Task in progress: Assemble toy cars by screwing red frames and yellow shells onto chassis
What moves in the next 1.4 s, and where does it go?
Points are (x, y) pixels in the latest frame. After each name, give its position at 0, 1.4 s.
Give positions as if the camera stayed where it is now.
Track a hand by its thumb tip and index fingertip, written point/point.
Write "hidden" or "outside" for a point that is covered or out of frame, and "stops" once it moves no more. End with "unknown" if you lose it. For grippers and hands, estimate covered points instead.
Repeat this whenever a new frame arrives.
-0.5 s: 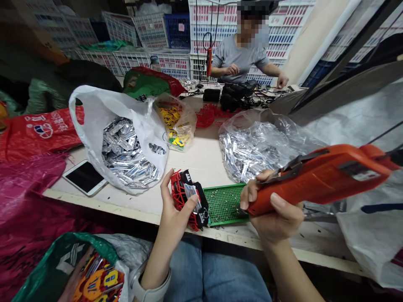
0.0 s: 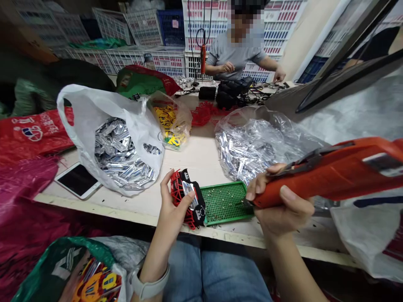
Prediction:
orange electric screwdriver: (327, 174) (267, 162)
right hand: (276, 188)/(270, 171) (234, 176)/(231, 165)

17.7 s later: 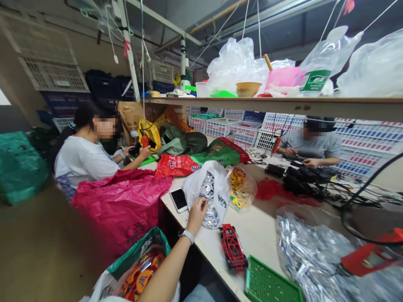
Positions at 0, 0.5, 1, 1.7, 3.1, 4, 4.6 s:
red and black toy car: (232, 248) (232, 248) (232, 248) (232, 248) (232, 231) (262, 256) (254, 248)
silver side panel: hidden hidden (202, 201) (241, 233) (296, 290) (293, 274) (292, 263)
left hand: (209, 202)/(207, 200) (209, 202)/(207, 201) (207, 200)/(205, 200) (245, 232)/(238, 226) (236, 241)/(226, 227) (271, 248)/(251, 228) (254, 229)/(248, 226)

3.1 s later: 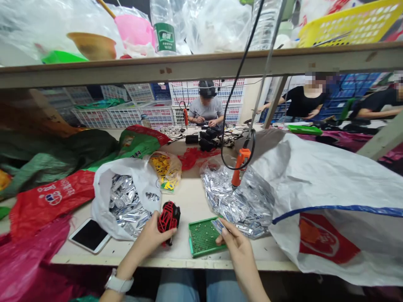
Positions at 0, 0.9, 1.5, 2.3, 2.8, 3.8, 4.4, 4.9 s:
red and black toy car: (168, 221) (184, 233) (178, 230) (142, 254) (149, 260) (187, 233) (193, 228) (187, 222)
silver side panel: (218, 226) (210, 222) (203, 218) hidden hidden hidden hidden hidden
silver side panel: hidden hidden hidden hidden (252, 184) (234, 204) (200, 219) (199, 213)
left hand: (174, 228)/(162, 222) (182, 226)/(173, 213) (167, 218)/(174, 210) (135, 239)/(138, 231) (156, 240)/(151, 238) (183, 217)/(189, 217) (188, 210)/(192, 209) (187, 213)/(182, 206)
right hand: (223, 228)/(217, 220) (201, 233)/(193, 214) (203, 233)/(202, 213) (140, 216)/(144, 207) (250, 179)/(240, 180) (235, 201)/(230, 207) (201, 219)/(198, 205) (203, 221)/(196, 209)

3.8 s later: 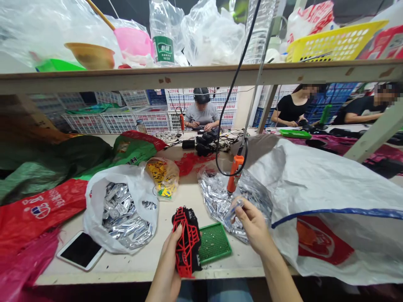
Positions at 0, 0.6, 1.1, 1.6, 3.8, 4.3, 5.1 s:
red and black toy car: (187, 242) (193, 236) (188, 230) (192, 228) (177, 195) (180, 197) (183, 199)
orange electric screwdriver: (235, 173) (235, 173) (235, 173) (235, 173) (235, 173) (235, 173) (226, 173)
green screw tray: (213, 243) (213, 243) (213, 243) (213, 243) (199, 229) (199, 228) (196, 225)
silver side panel: (234, 210) (201, 227) (200, 220) (207, 220) (179, 194) (182, 194) (185, 197)
left hand: (182, 225)/(188, 224) (188, 217)/(192, 216) (188, 221)/(181, 213) (196, 225)/(183, 212) (179, 190)/(173, 182) (182, 195)/(177, 187) (185, 198)/(179, 184)
right hand: (235, 206)/(230, 212) (202, 226)/(198, 212) (204, 228)/(197, 216) (211, 231)/(207, 215) (194, 243)/(193, 229) (197, 244)/(198, 225) (223, 180)/(228, 178)

